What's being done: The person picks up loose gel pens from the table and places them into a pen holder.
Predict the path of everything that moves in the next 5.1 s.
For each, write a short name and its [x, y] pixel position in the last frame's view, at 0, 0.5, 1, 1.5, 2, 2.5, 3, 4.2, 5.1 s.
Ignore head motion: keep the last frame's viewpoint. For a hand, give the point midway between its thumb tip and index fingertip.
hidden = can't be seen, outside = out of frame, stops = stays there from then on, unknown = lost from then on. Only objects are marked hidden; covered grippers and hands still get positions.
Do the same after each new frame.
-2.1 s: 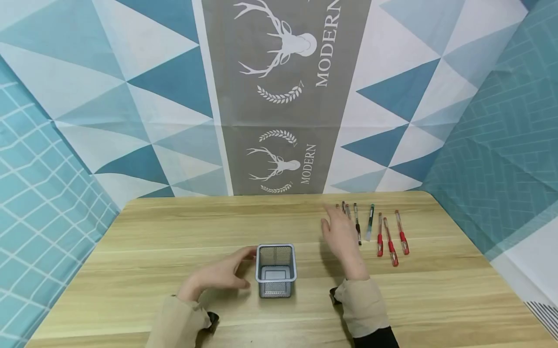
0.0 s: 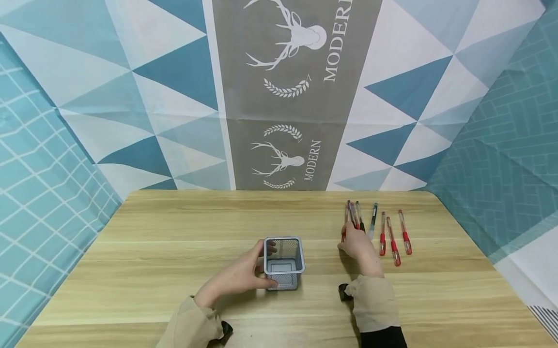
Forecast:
red gel pen: [345, 222] [340, 222] [340, 219] [342, 217] [344, 216] [345, 215] [351, 210] [344, 219] [344, 218]
right hand: [337, 240] [344, 235] [348, 230] [348, 222] [351, 216] [353, 213] [355, 203] [354, 194] [355, 192]

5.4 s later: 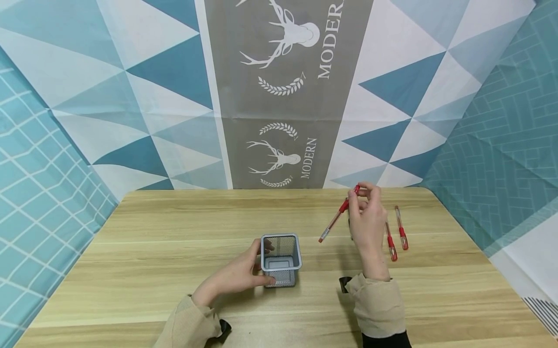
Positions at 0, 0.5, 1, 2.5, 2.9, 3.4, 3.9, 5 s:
red gel pen: [339, 214] [338, 213] [338, 214] [329, 216] [321, 218] [305, 227] [299, 234] [294, 244]
right hand: [351, 188] [351, 188] [352, 188] [340, 188] [329, 192] [307, 202] [297, 210] [289, 225]

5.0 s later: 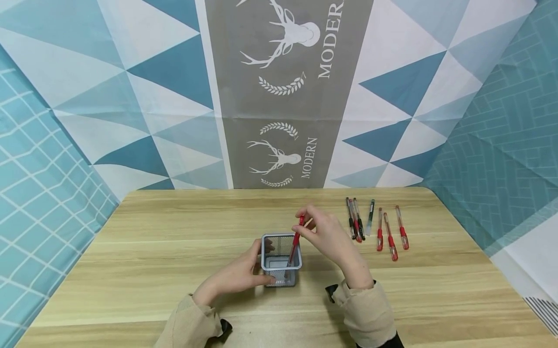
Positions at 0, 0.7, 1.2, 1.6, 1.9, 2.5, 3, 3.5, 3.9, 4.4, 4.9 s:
right hand: [289, 225] [286, 232] [284, 228] [286, 230] [286, 230] [284, 230] [285, 225] [291, 219] [303, 215] [320, 215] [324, 219]

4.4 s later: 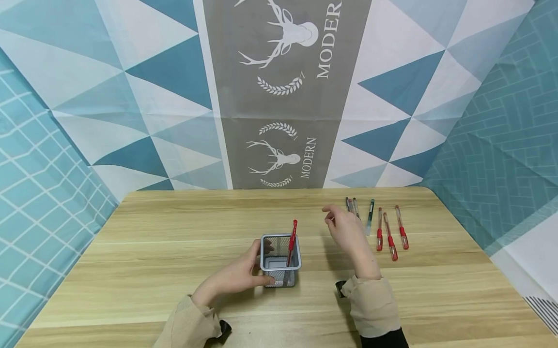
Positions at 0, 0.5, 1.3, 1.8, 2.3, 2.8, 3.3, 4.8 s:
black gel pen: [349, 209] [349, 209] [349, 209] [349, 209] [349, 209] [345, 218] [344, 220] [338, 220]
right hand: [319, 215] [323, 219] [340, 222] [348, 227] [343, 227] [338, 232] [339, 238] [343, 240]

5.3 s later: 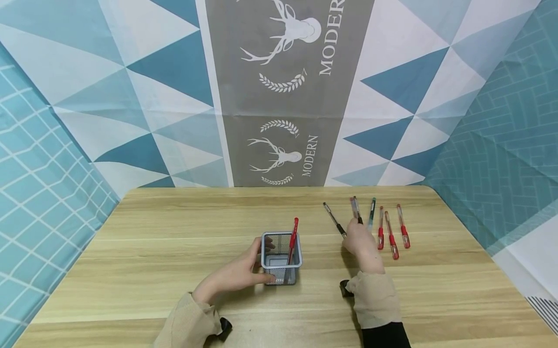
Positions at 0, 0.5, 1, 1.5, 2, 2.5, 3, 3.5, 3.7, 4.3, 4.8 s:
black gel pen: [336, 220] [330, 222] [332, 217] [335, 213] [343, 214] [339, 212] [335, 211] [332, 209] [329, 209] [309, 222] [303, 228]
right hand: [348, 235] [342, 237] [344, 222] [340, 212] [341, 202] [342, 193] [344, 189] [347, 186] [342, 187] [314, 198] [305, 206]

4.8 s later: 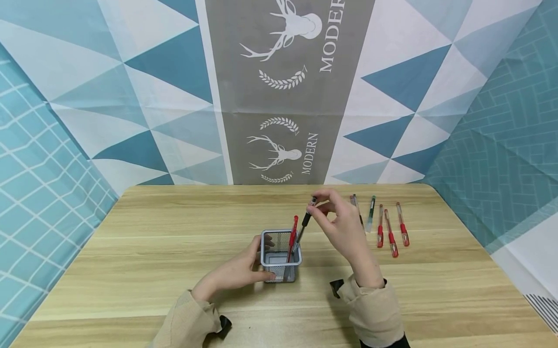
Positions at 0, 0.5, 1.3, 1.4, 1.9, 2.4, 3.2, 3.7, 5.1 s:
black gel pen: [303, 226] [296, 232] [292, 242] [292, 243] [291, 247] stops
right hand: [305, 204] [296, 211] [286, 218] [286, 219] [285, 223] [287, 224] [286, 225] [289, 216] [335, 215]

